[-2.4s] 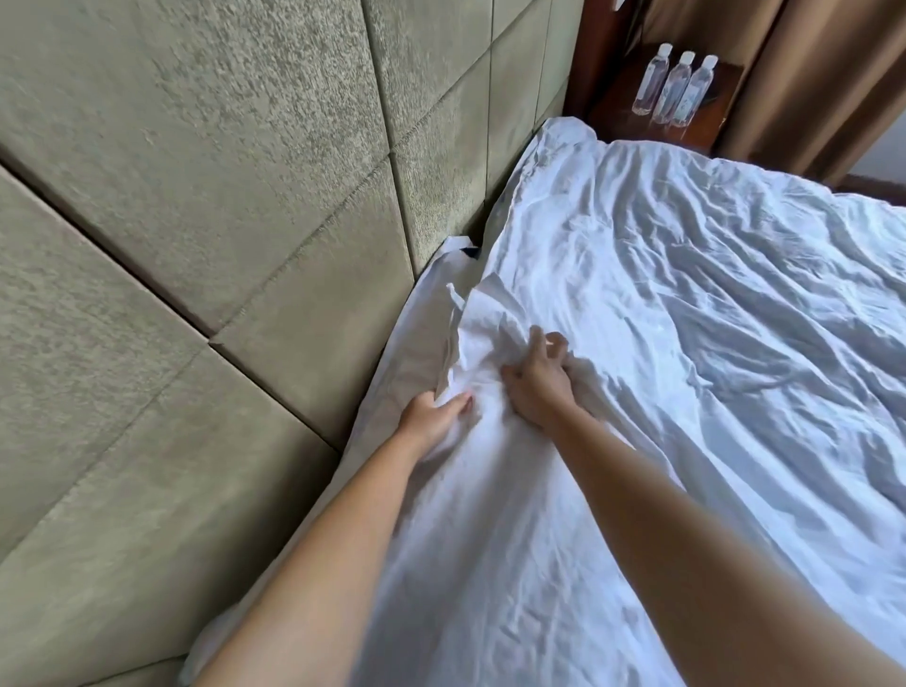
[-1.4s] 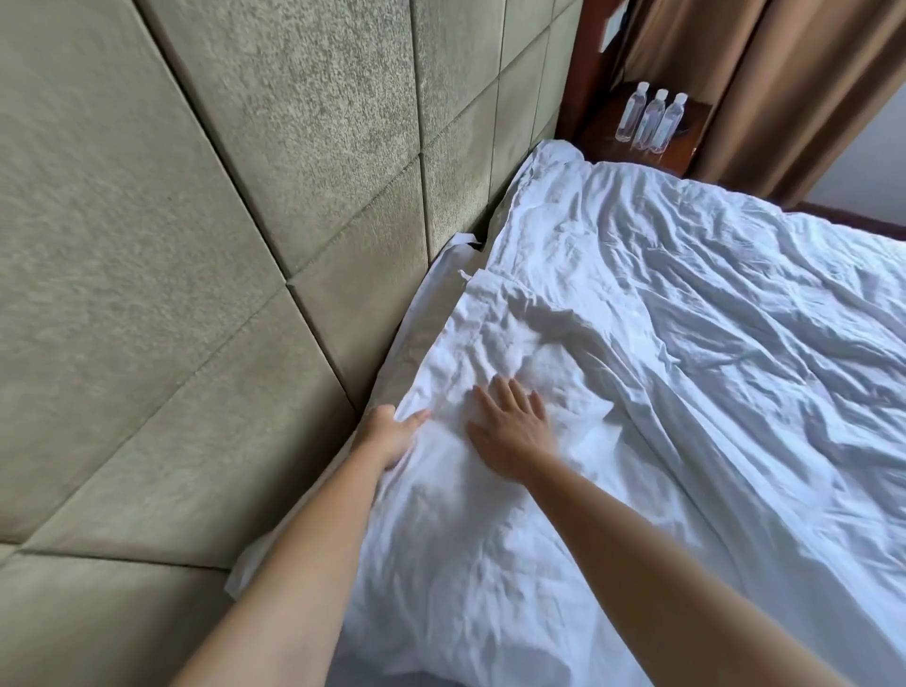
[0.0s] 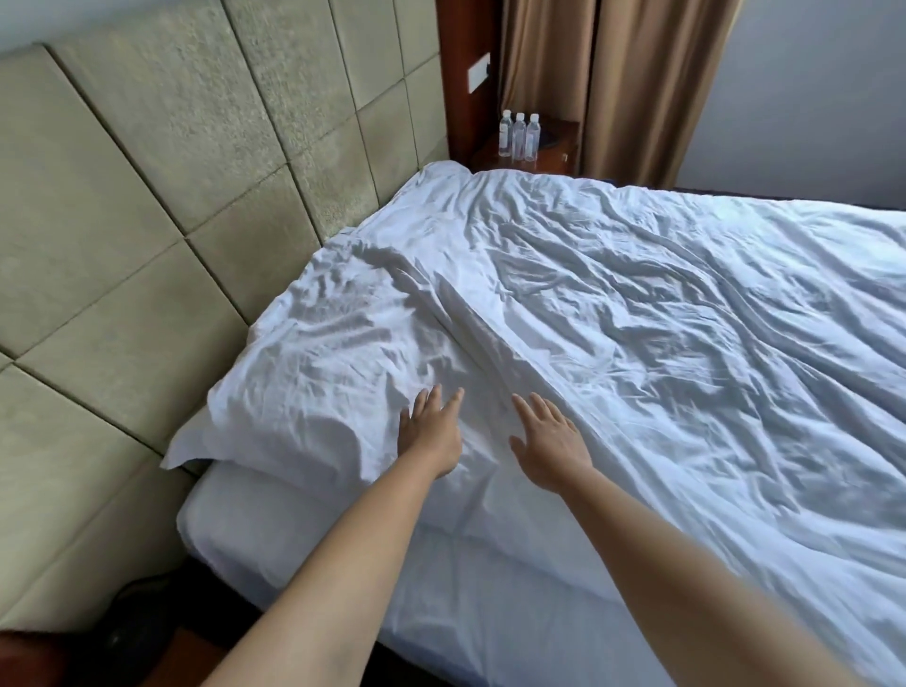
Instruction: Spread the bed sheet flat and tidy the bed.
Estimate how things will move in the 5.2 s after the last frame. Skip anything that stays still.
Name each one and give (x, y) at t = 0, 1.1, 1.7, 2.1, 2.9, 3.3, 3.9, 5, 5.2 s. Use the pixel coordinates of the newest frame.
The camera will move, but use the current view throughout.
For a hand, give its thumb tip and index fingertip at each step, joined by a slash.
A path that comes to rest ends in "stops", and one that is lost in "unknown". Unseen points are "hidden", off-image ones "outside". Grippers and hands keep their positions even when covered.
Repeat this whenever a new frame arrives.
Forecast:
white duvet: (637, 361) (704, 338) (709, 292) (683, 298) (657, 358) (657, 358) (657, 358) outside outside
left hand: (449, 423)/(455, 384) (606, 411)/(619, 400) (648, 324)/(673, 292) (624, 366)/(635, 342) (661, 408)/(676, 375) (855, 557)/(869, 510) outside outside outside
right hand: (510, 432)/(516, 388) (723, 444)/(708, 433) (739, 341)/(729, 323) (682, 375)/(691, 353) (738, 447)/(755, 404) outside outside outside outside

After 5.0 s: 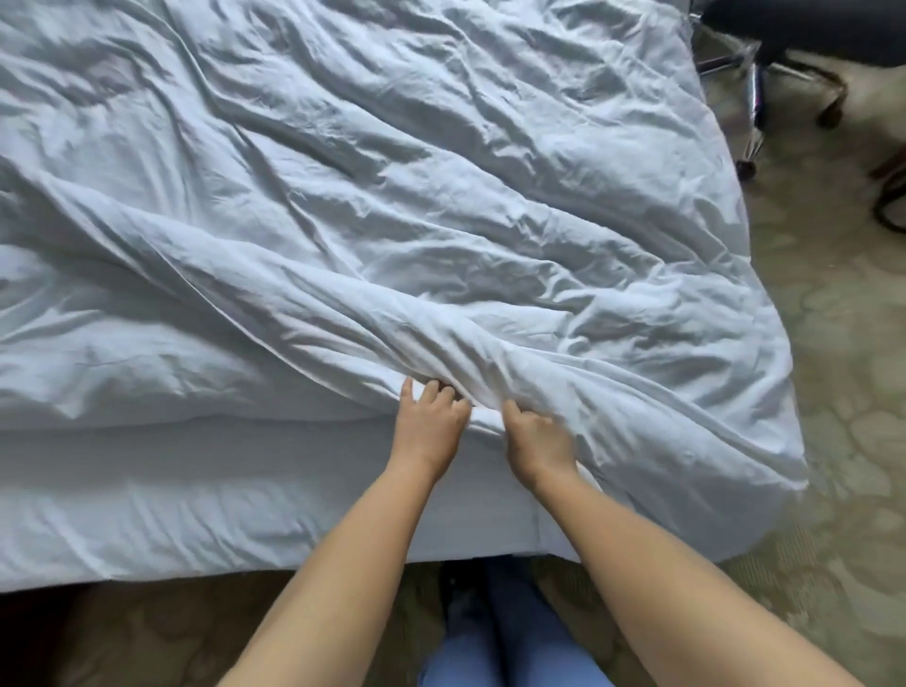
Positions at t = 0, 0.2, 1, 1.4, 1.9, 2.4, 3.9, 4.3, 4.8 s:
white duvet: (368, 212) (326, 169) (392, 126) (415, 144) (547, 99) (765, 3) outside outside (344, 103)
left hand: (446, 431)/(457, 418) (478, 388)/(489, 382) (591, 355)/(526, 319) (635, 336)/(579, 308) (745, 312)/(707, 323) outside/(870, 375) outside outside outside
right hand: (527, 429)/(512, 412) (561, 417)/(561, 399) (611, 103)/(597, 85) (583, 230)/(575, 166) (689, 289)/(644, 253) (838, 233)/(795, 216) outside outside outside

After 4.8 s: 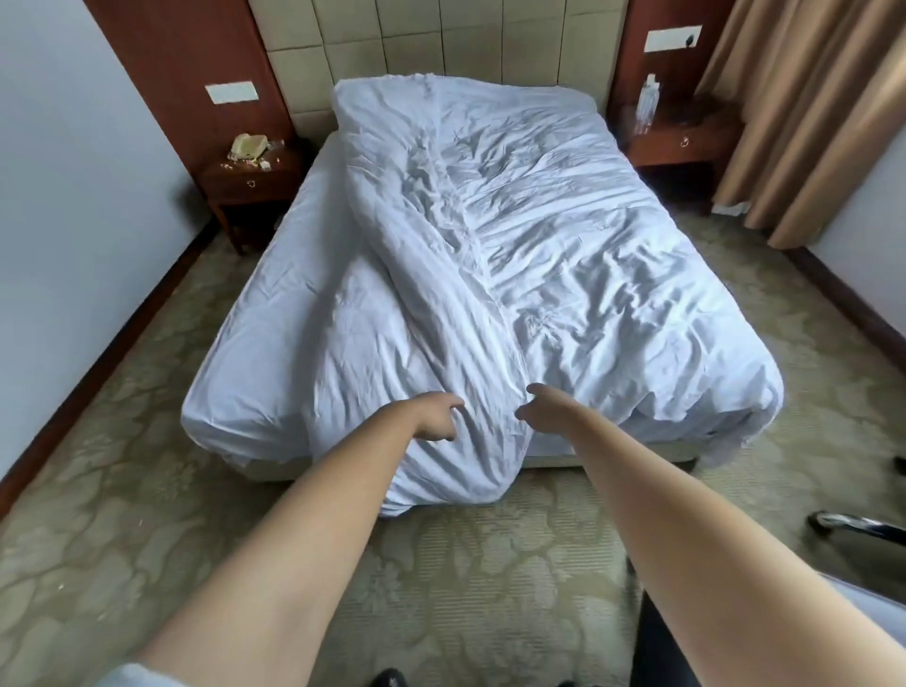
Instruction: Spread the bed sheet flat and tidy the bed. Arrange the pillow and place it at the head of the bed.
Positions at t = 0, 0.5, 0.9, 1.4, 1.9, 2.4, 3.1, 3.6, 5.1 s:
white duvet: (510, 262) (510, 262) (510, 262) (510, 262) (510, 262) (510, 262) (488, 253) (510, 215) (443, 260)
left hand: (453, 434)/(461, 397) (457, 337)/(470, 314) (512, 277)/(524, 267) (600, 264)/(603, 257) (548, 264)/(544, 260) (476, 276)/(475, 274) (463, 277)/(443, 260) (515, 218)/(494, 204) (691, 204)/(689, 197)
right hand: (524, 410)/(533, 392) (521, 338)/(533, 315) (569, 291)/(579, 276) (638, 272)/(638, 271) (599, 258)/(591, 258) (509, 263)/(505, 263) (470, 256)/(473, 266) (529, 173)/(521, 166) (742, 201)/(739, 192)

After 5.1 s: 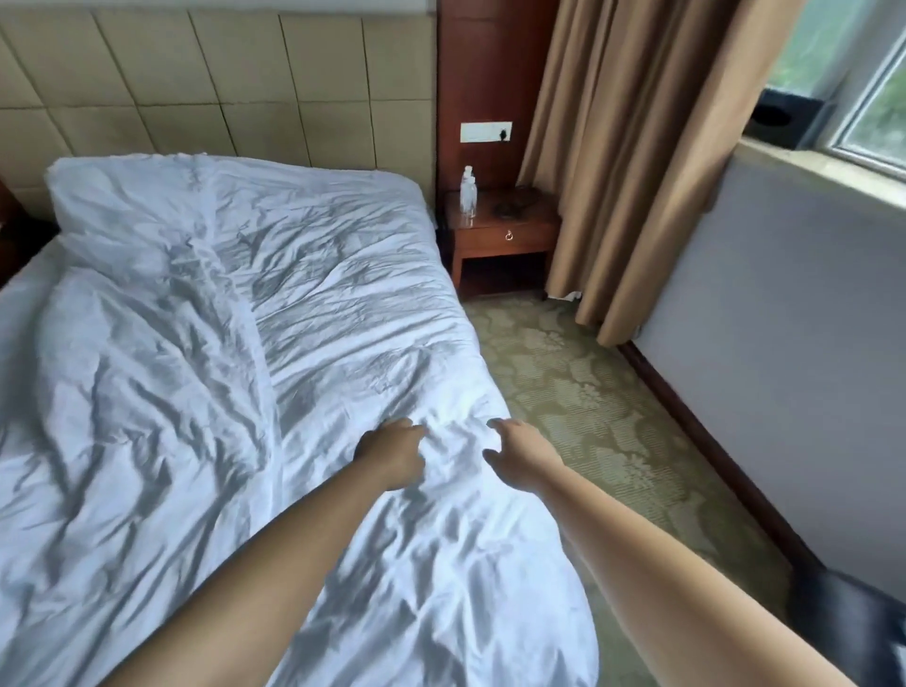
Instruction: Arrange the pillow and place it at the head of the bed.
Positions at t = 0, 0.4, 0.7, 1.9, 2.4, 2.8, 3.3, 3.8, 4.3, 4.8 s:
white duvet: (262, 390) (262, 390) (262, 390) (262, 390) (262, 390) (262, 390) (262, 390) (262, 390) (234, 385) (225, 399)
left hand: (418, 450)/(426, 424) (544, 421)/(539, 402) (570, 389)/(560, 375) (460, 225)/(445, 223) (372, 220)/(358, 220) (317, 210)/(307, 213) (274, 211)/(263, 216) (239, 255)/(224, 255) (217, 291)/(191, 278) (205, 269)/(197, 268)
right hand: (486, 448)/(490, 418) (614, 424)/(603, 398) (646, 379)/(628, 354) (490, 209)/(473, 201) (395, 202)/(379, 198) (339, 193)/(322, 192) (280, 191)/(265, 196) (254, 240)/(242, 247) (236, 271)/(211, 276) (193, 258)/(188, 263)

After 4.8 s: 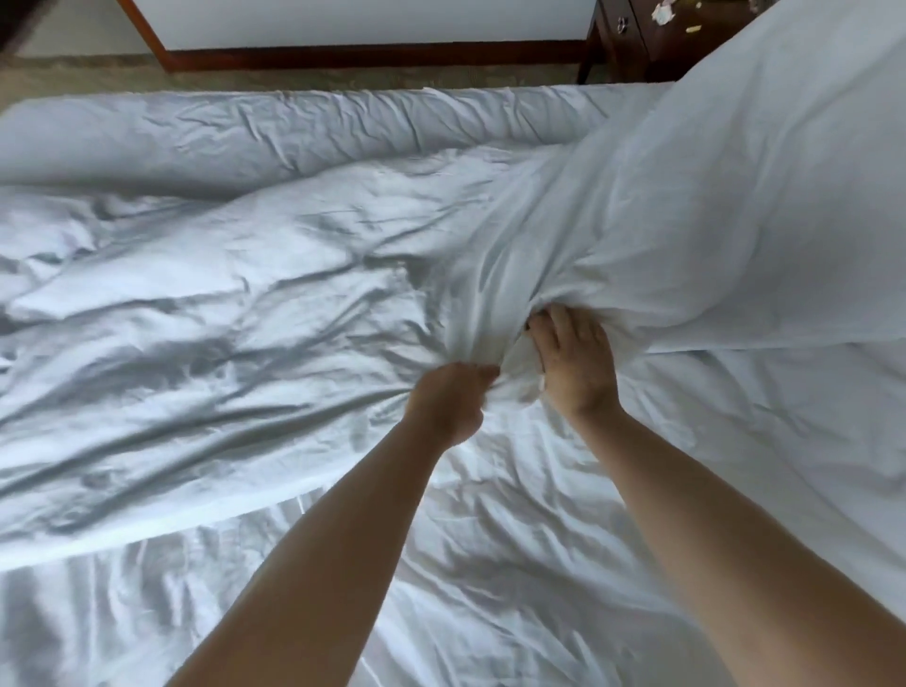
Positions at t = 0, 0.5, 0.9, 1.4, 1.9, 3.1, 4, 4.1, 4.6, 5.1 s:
white duvet: (453, 397) (481, 401) (493, 462) (531, 492) (531, 492) (611, 429) (662, 414) (665, 427) (582, 521) (582, 521)
left hand: (466, 388)/(495, 364) (451, 494)/(482, 472) outside/(482, 664) outside/(574, 679) outside (845, 512)/(790, 393) outside outside outside outside
right hand: (548, 346)/(541, 336) (623, 480)/(596, 463) outside outside outside (902, 410)/(841, 379) outside unknown

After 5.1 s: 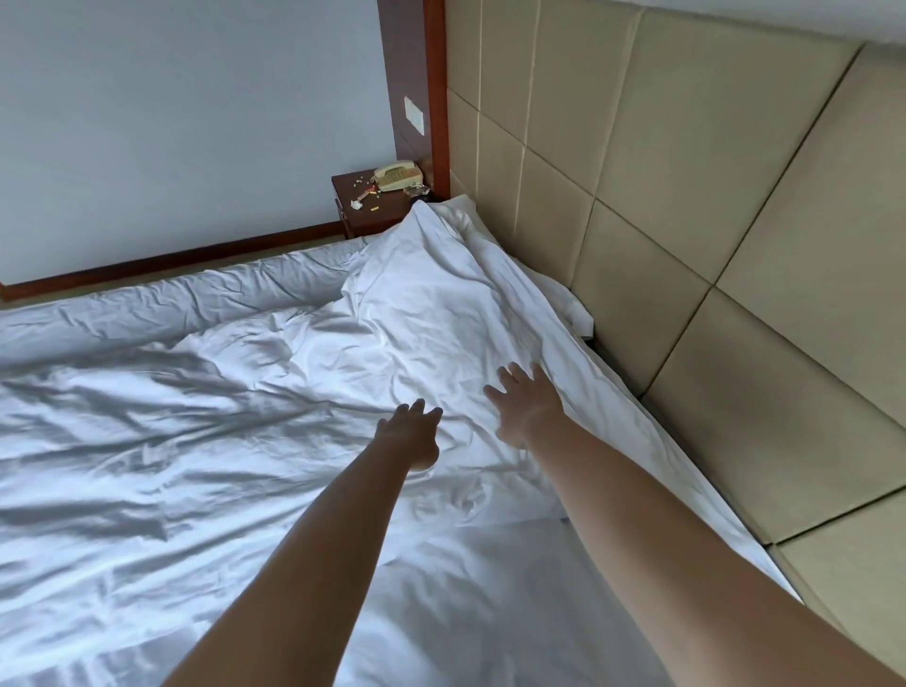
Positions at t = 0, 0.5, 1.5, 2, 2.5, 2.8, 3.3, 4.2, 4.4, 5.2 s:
white duvet: (311, 489) (311, 489) (392, 386) (381, 324) (389, 336) (393, 335) (415, 341) (309, 476) stops
left hand: (422, 439)/(437, 403) (397, 429)/(416, 395) (417, 319)/(411, 281) (442, 255)/(427, 221) (456, 295)/(453, 275) (464, 335)/(468, 299) (490, 341)/(489, 303) (408, 454)/(416, 405) (369, 503)/(376, 447) outside
right hand: (494, 418)/(487, 378) (472, 413)/(460, 371) (437, 281)/(463, 242) (476, 197)/(477, 171) (483, 279)/(505, 261) (491, 337)/(532, 320) (534, 294)/(530, 273) (451, 429)/(471, 381) (414, 489)/(433, 430) outside

